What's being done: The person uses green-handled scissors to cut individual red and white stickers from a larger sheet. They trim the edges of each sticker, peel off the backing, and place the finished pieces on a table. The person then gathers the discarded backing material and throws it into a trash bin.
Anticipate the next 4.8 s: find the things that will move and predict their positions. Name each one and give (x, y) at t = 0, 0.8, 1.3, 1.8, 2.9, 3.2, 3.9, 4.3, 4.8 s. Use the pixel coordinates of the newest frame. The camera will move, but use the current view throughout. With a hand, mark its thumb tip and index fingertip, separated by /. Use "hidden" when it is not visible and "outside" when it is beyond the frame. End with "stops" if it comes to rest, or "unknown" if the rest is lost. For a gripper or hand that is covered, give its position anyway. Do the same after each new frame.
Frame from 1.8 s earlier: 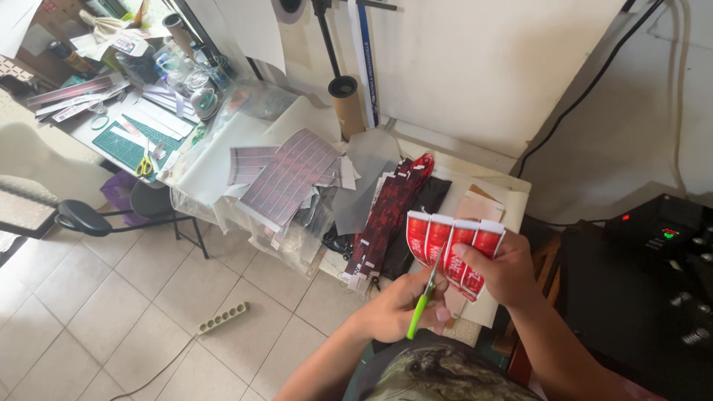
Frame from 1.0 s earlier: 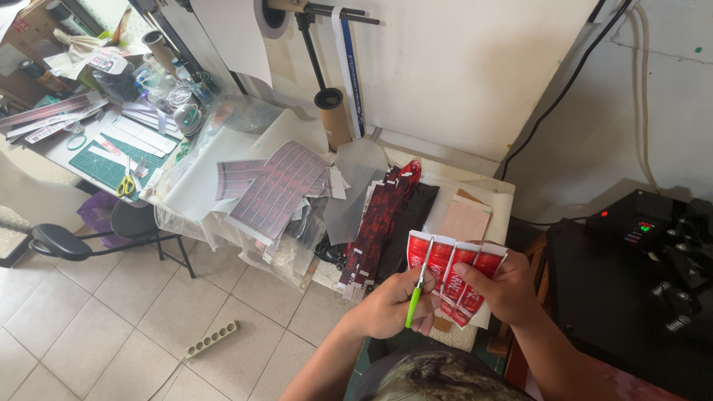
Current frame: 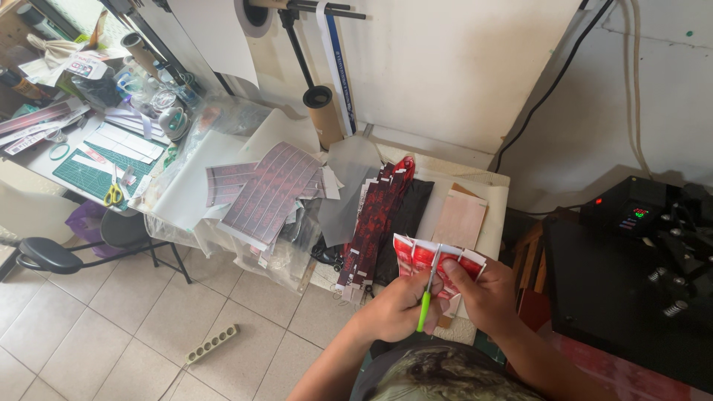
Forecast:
green-handled scissors: (427, 292) (429, 302) (430, 299) (393, 258) (384, 245) (387, 250) (400, 265) (407, 241) (403, 252)
red and white printed strips: (439, 261) (425, 260) (421, 262) (432, 263) (436, 263) (436, 252) (438, 262) (439, 265) (460, 252)
pink printed backing sheet: hidden hidden hidden hidden (426, 229) (409, 222) (445, 224) (448, 227) (457, 237)
left hand: (441, 304)/(436, 302) (446, 321)/(441, 309) (438, 317)/(441, 307) (422, 265)/(387, 249) (424, 259)/(398, 247) (424, 262)/(406, 247) (427, 263)/(416, 242) (428, 259)/(403, 224) (419, 244)/(401, 233)
right hand: (451, 266)/(443, 261) (468, 256)/(437, 261) (466, 259)/(437, 260) (478, 245)/(449, 246) (416, 286)/(437, 248) (433, 276)/(432, 261) (443, 276)/(423, 269) (442, 278)/(423, 278) (455, 252)/(481, 223)

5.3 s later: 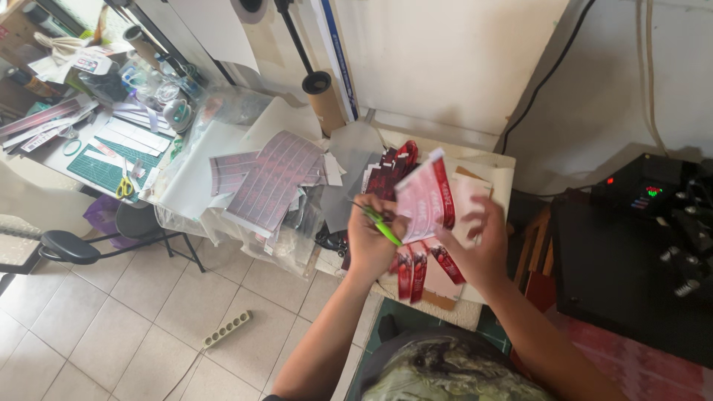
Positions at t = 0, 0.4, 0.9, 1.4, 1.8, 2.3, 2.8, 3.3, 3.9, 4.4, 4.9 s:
green-handled scissors: (378, 223) (384, 229) (352, 210) (319, 208) (398, 254) (387, 315) (433, 296) (431, 297) (407, 291) (404, 272) (408, 267)
red and white printed strips: (429, 254) (429, 241) (403, 257) (405, 244) (414, 248) (425, 253) (427, 191) (422, 206) (439, 248) (430, 312) (466, 317)
pink printed backing sheet: (423, 200) (440, 210) (413, 210) (381, 196) (467, 264) (507, 296) (514, 301) (505, 323) (493, 309) (461, 272) (489, 263)
torn pink backing paper: hidden hidden hidden hidden hidden (448, 182) (455, 171) (463, 196) (477, 203) (449, 221) (423, 237)
left hand: (404, 223)/(381, 211) (409, 231)/(391, 215) (383, 216)/(361, 206) (348, 201)/(326, 198) (434, 256)/(414, 238) (419, 327)/(411, 291) (453, 312)/(447, 303) (446, 317)/(442, 308) (439, 295)/(409, 272) (418, 269)/(404, 259) (436, 271)/(407, 253)
right hand: (445, 234)/(473, 206) (430, 228)/(451, 224) (450, 231)/(452, 216) (445, 280)/(439, 277) (434, 228)/(431, 219) (441, 168)/(430, 162) (481, 224)/(470, 217) (469, 210)/(456, 203) (464, 206)/(451, 200) (435, 266)/(428, 260) (440, 270)/(433, 263)

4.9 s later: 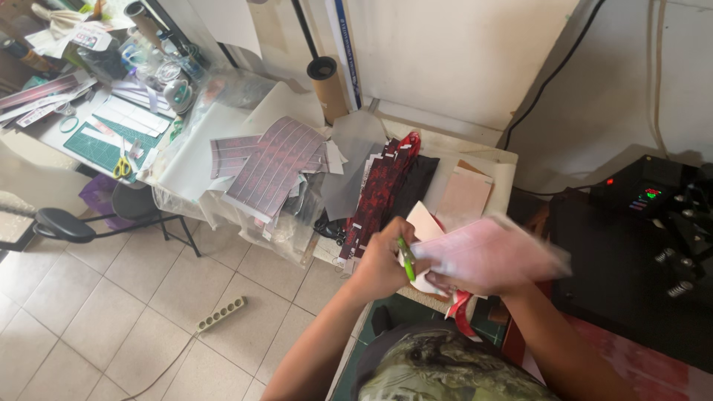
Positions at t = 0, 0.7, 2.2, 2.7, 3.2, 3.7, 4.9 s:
green-handled scissors: (407, 257) (299, 225) (369, 194) (270, 201) (258, 200) (398, 237) (410, 259)
red and white printed strips: (461, 310) (432, 252) (466, 206) (477, 220) (491, 228) (445, 223) (448, 232)
pink printed backing sheet: (488, 256) (315, 167) (272, 148) stops
torn pink backing paper: (423, 228) (409, 244) (401, 164) (305, 175) (283, 166) stops
left hand: (435, 263)/(407, 243) (329, 201)/(305, 206) (393, 191)/(380, 193) (278, 185)/(268, 190) (259, 182)/(259, 184) (425, 240)/(409, 234) (429, 256)/(414, 242)
right hand: (438, 263)/(431, 255) (442, 268)/(443, 265) (467, 223)/(465, 218) (504, 234)/(498, 219) (507, 239)/(502, 232) (445, 246)/(446, 224) (445, 248)/(441, 248)

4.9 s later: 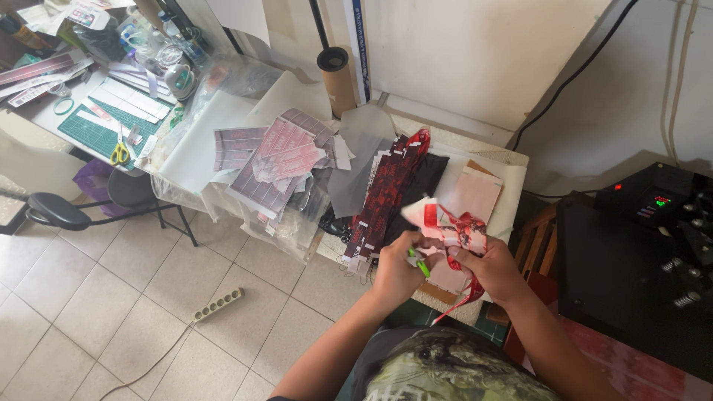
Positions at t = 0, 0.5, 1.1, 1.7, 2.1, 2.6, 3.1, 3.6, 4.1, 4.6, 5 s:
green-handled scissors: (418, 261) (417, 263) (342, 224) (241, 186) (277, 178) (278, 179) (419, 232) (364, 199) (322, 204) (400, 243) (415, 257)
red and white printed strips: (457, 234) (459, 242) (480, 230) (528, 248) (541, 267) (492, 238) (446, 252) (417, 224) (395, 214) (416, 210) (449, 243)
narrow pale backing paper strip: (417, 213) (422, 230) (392, 226) (272, 172) hidden hidden hidden hidden hidden hidden hidden
left hand: (437, 258)/(422, 244) (433, 258)/(429, 247) (357, 216)/(348, 211) (256, 165)/(243, 171) (273, 172)/(268, 165) (286, 172)/(267, 170) (443, 234)/(447, 226) (391, 191)/(389, 185) (345, 187)/(347, 177) (426, 246)/(424, 234) (443, 271)/(438, 259)
right hand: (453, 250)/(448, 249) (453, 249)/(448, 252) (487, 240)/(479, 240) (521, 253)/(511, 254) (530, 264)/(517, 267) (490, 236)/(477, 236) (446, 268)/(436, 275) (466, 270)/(462, 264) (473, 248)/(466, 250) (456, 249)/(435, 234) (445, 240)/(437, 227)

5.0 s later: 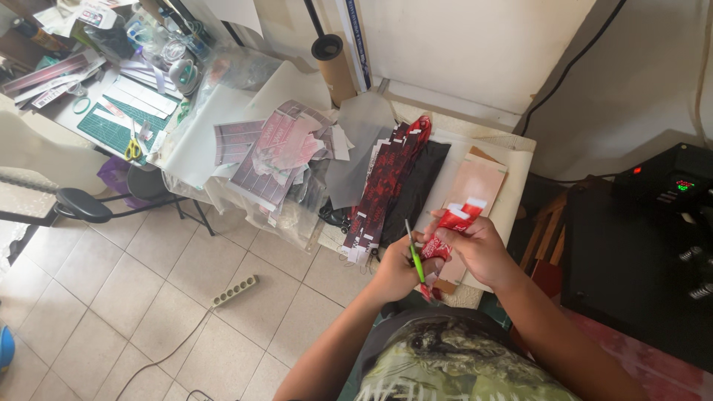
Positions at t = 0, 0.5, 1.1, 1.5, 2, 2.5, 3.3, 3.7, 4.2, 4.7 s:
green-handled scissors: (413, 248) (380, 223) (278, 151) (279, 145) (311, 175) (307, 250) (344, 225) (327, 222) (358, 263) (357, 261)
red and white printed strips: (448, 234) (450, 233) (463, 226) (493, 241) (447, 229) (385, 188) (369, 256) (406, 231) (395, 255) (386, 230)
left hand: (441, 263)/(437, 251) (411, 221)/(381, 209) (288, 144)/(275, 138) (281, 144)/(274, 139) (312, 157)/(326, 157) (329, 255)/(329, 239) (374, 244)/(365, 230) (353, 220)/(347, 208) (369, 254)/(357, 255) (373, 235)/(350, 243)
right hand: (443, 231)/(435, 218) (448, 232)/(432, 212) (459, 227)/(448, 207) (491, 237)/(482, 221) (445, 226)/(436, 227) (418, 141)/(414, 129) (400, 281)/(410, 214) (407, 224)/(391, 225) (394, 240)/(374, 227) (394, 239)/(377, 214)

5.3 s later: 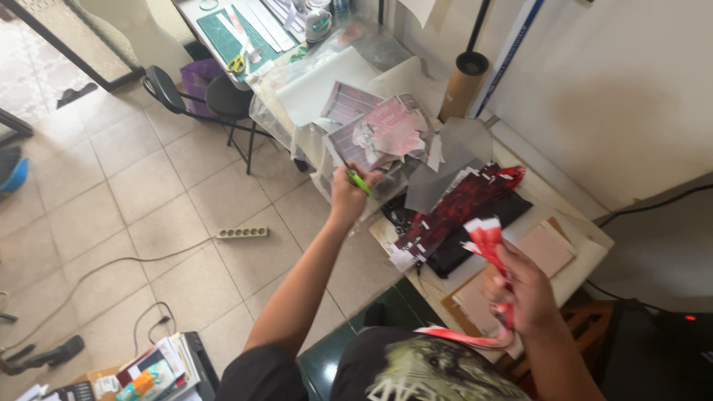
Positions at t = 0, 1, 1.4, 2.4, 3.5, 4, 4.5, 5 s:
green-handled scissors: (354, 176) (357, 141) (451, 235) (478, 286) (361, 166) (322, 173) (410, 191) (463, 179)
red and white printed strips: (496, 262) (511, 300) (492, 229) (520, 260) (419, 212) (377, 205) (418, 205) (432, 218)
left hand: (377, 173)/(363, 176) (372, 132)/(364, 122) (476, 251)/(460, 232) (485, 275)/(495, 256) (396, 156)/(388, 142) (352, 164)/(342, 152) (430, 195)/(430, 180) (473, 179)/(474, 162)
right hand: (504, 244)/(486, 258) (537, 274)/(518, 261) (506, 221)/(492, 213) (537, 228)/(534, 221) (441, 267)/(433, 268) (431, 290)/(417, 289) (457, 300)/(444, 304) (479, 362)/(472, 360)

